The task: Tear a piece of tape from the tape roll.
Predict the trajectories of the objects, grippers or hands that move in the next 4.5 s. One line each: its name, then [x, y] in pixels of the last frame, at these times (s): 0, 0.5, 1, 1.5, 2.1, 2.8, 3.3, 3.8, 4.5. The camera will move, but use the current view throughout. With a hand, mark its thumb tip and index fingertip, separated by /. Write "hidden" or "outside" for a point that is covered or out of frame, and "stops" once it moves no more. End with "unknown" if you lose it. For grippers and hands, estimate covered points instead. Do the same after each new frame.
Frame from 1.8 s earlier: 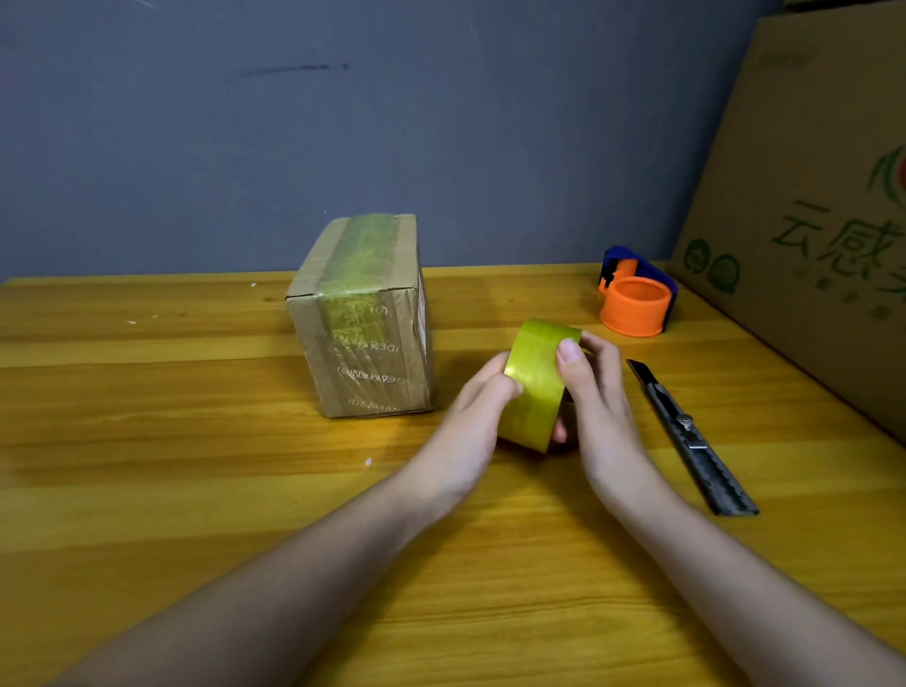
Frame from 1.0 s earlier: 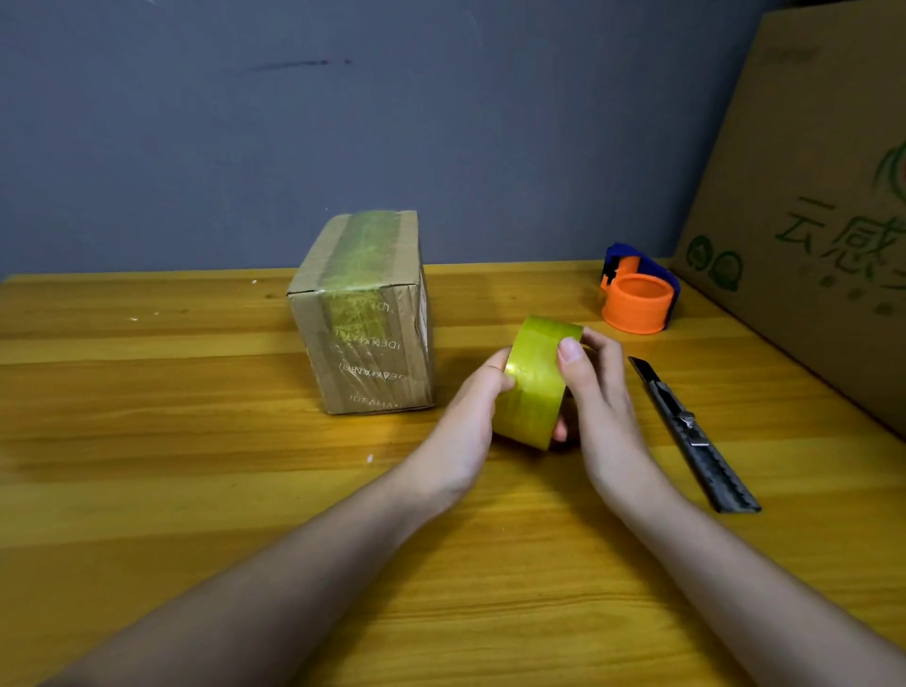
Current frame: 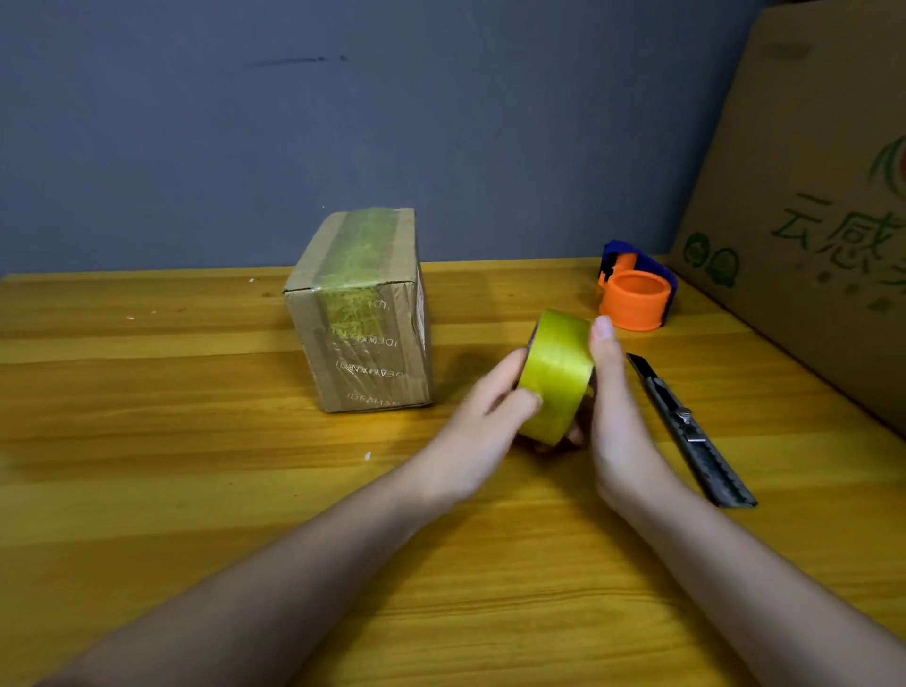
yellow packing tape roll: [553, 375] [528, 368] [524, 360] [509, 332] [511, 325] [509, 326] [501, 328] [503, 337] [499, 345]
left hand: [544, 389]/[574, 362] [516, 360]/[557, 349] [517, 368]/[548, 335] [518, 378]/[529, 308] [520, 380]/[522, 313] [520, 380]/[518, 305] [536, 386]/[527, 309] [535, 391]/[537, 318] [533, 390]/[524, 324]
right hand: [591, 322]/[546, 339] [542, 335]/[547, 299] [546, 339]/[544, 281] [531, 359]/[532, 331] [537, 352]/[552, 309] [534, 354]/[551, 317] [541, 354]/[545, 341] [542, 353]/[545, 334] [544, 345]/[547, 338]

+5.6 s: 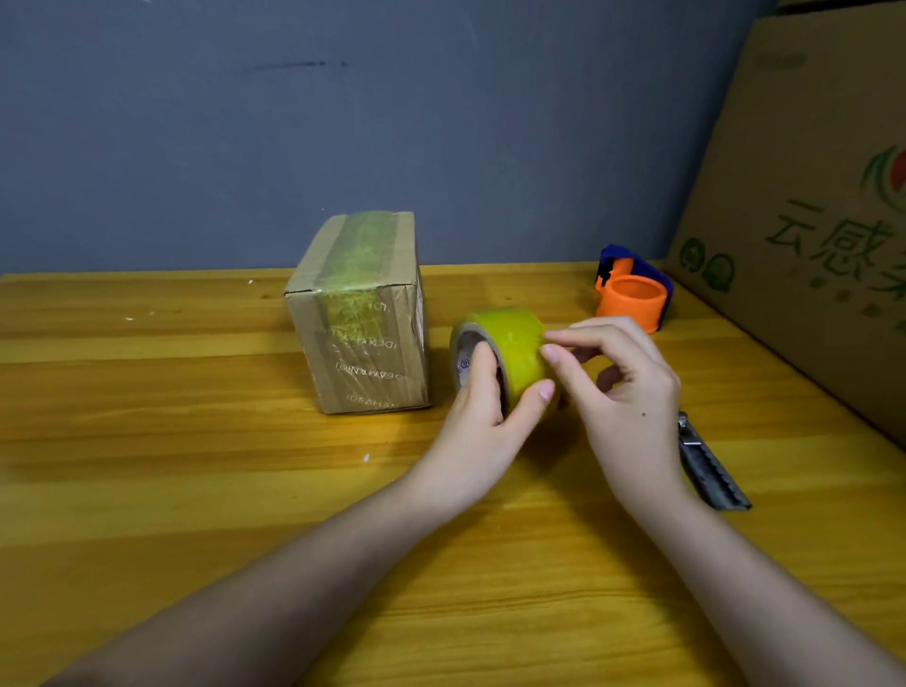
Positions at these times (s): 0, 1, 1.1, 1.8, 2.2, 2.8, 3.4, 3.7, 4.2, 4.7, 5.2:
yellow packing tape roll: [503, 363] [505, 372] [509, 373] [541, 394] [538, 393] [545, 403] [540, 401] [526, 407] [516, 401] [471, 436] [503, 433]
left hand: [553, 383]/[528, 348] [558, 390]/[533, 360] [553, 385]/[537, 355] [559, 375]/[564, 356] [575, 399]/[562, 375] [567, 360]/[565, 369] [571, 347]/[568, 363] [558, 334]/[562, 363] [546, 368]/[551, 388] [509, 359]/[508, 396] [513, 368]/[448, 332]
right hand: [550, 347]/[546, 338] [545, 348]/[550, 349] [542, 343]/[549, 351] [574, 323]/[580, 326] [584, 323]/[599, 325] [580, 304]/[595, 312] [571, 284]/[586, 297] [587, 244]/[594, 261] [587, 220]/[597, 231] [552, 221]/[564, 233] [531, 209]/[539, 214]

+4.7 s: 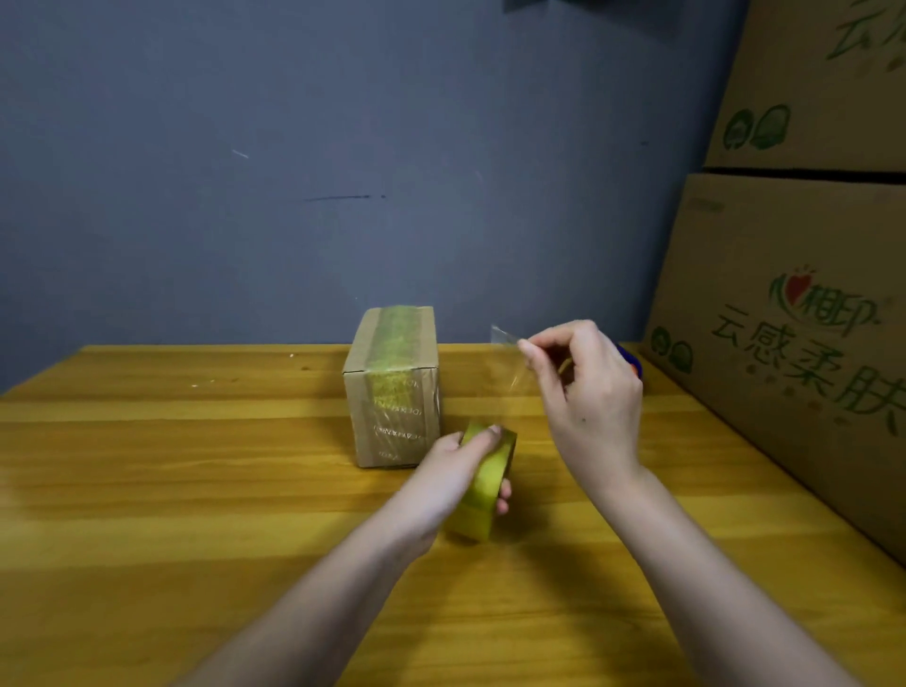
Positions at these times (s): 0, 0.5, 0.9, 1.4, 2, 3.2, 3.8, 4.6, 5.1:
yellow packing tape roll: [480, 479] [503, 477] [513, 484] [488, 490] stops
left hand: [506, 424]/[506, 452] [509, 430]/[462, 403] [494, 347]/[492, 356] [492, 339]/[486, 353] [491, 346]/[492, 369] [483, 350]/[490, 370] [491, 340]/[500, 329] [495, 360]/[498, 363] [458, 349]/[468, 377]
right hand: [531, 337]/[540, 342] [519, 329]/[524, 331] [521, 328]/[530, 333] [516, 336]/[524, 332] [529, 356]/[533, 348] [513, 360]/[510, 360] [518, 359]/[516, 360] [517, 361]/[514, 340] [514, 358]/[511, 368]

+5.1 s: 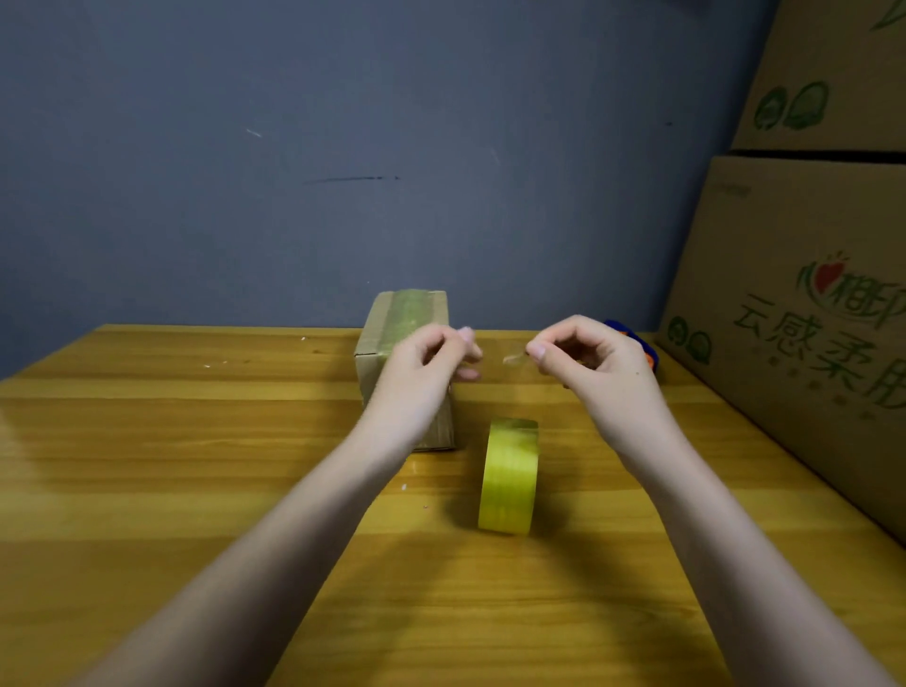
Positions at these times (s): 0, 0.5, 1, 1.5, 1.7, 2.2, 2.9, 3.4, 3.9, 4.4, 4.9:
yellow packing tape roll: [508, 476] [509, 473] [505, 448] [504, 432] [506, 426] [494, 429] [519, 435] [537, 460] [565, 427] [560, 355] [556, 365]
left hand: [472, 332]/[482, 361] [526, 434]/[540, 448] [521, 427]/[530, 446] [523, 447]/[545, 441] [524, 452]/[545, 435] [530, 432]/[525, 424] [564, 484]/[543, 437] [594, 508]/[560, 457] [588, 459]/[570, 443] [588, 375]/[584, 354] [562, 383]/[569, 366]
right hand: [530, 343]/[527, 352] [527, 340]/[527, 347] [532, 350]/[536, 359] [520, 367]/[518, 377] [519, 366]/[518, 372] [560, 340]/[539, 329] [516, 348]/[484, 362] [545, 366]/[505, 407] [588, 329]/[536, 375] [591, 342]/[588, 339] [583, 354]/[589, 362]

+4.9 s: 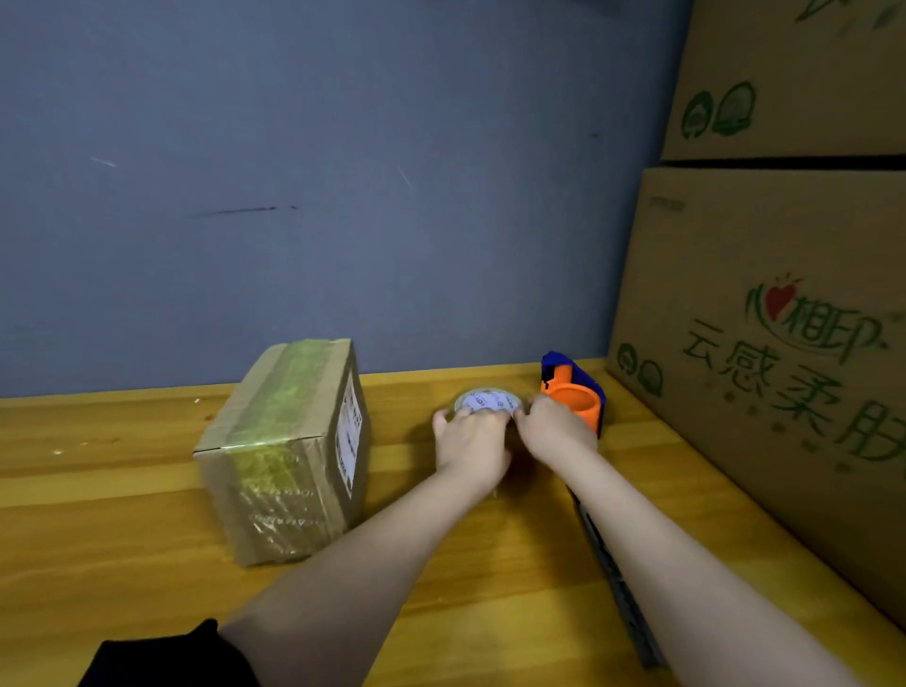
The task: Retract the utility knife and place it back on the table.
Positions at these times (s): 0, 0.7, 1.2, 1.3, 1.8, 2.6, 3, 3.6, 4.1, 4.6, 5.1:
black and silver utility knife: [606, 557] [606, 557] [618, 589] [606, 574] [459, 501] [433, 488] [419, 501] [408, 495] [428, 482] [415, 459] [424, 465]
left hand: [496, 440]/[505, 417] [553, 514]/[548, 498] [587, 572]/[586, 569] [602, 566]/[592, 544] [470, 517]/[475, 468] [448, 527]/[450, 504] [432, 535]/[448, 491] [438, 548]/[448, 491] [440, 537]/[433, 473] [440, 479]/[427, 458] [416, 467]/[417, 463]
right hand: [519, 401]/[530, 408] [570, 465]/[596, 472] [567, 529]/[615, 533] [558, 516]/[606, 527] [451, 461]/[458, 469] [437, 476]/[434, 491] [412, 520]/[417, 457] [407, 532]/[424, 453] [425, 491]/[446, 444] [421, 459]/[422, 447] [434, 452]/[425, 460]

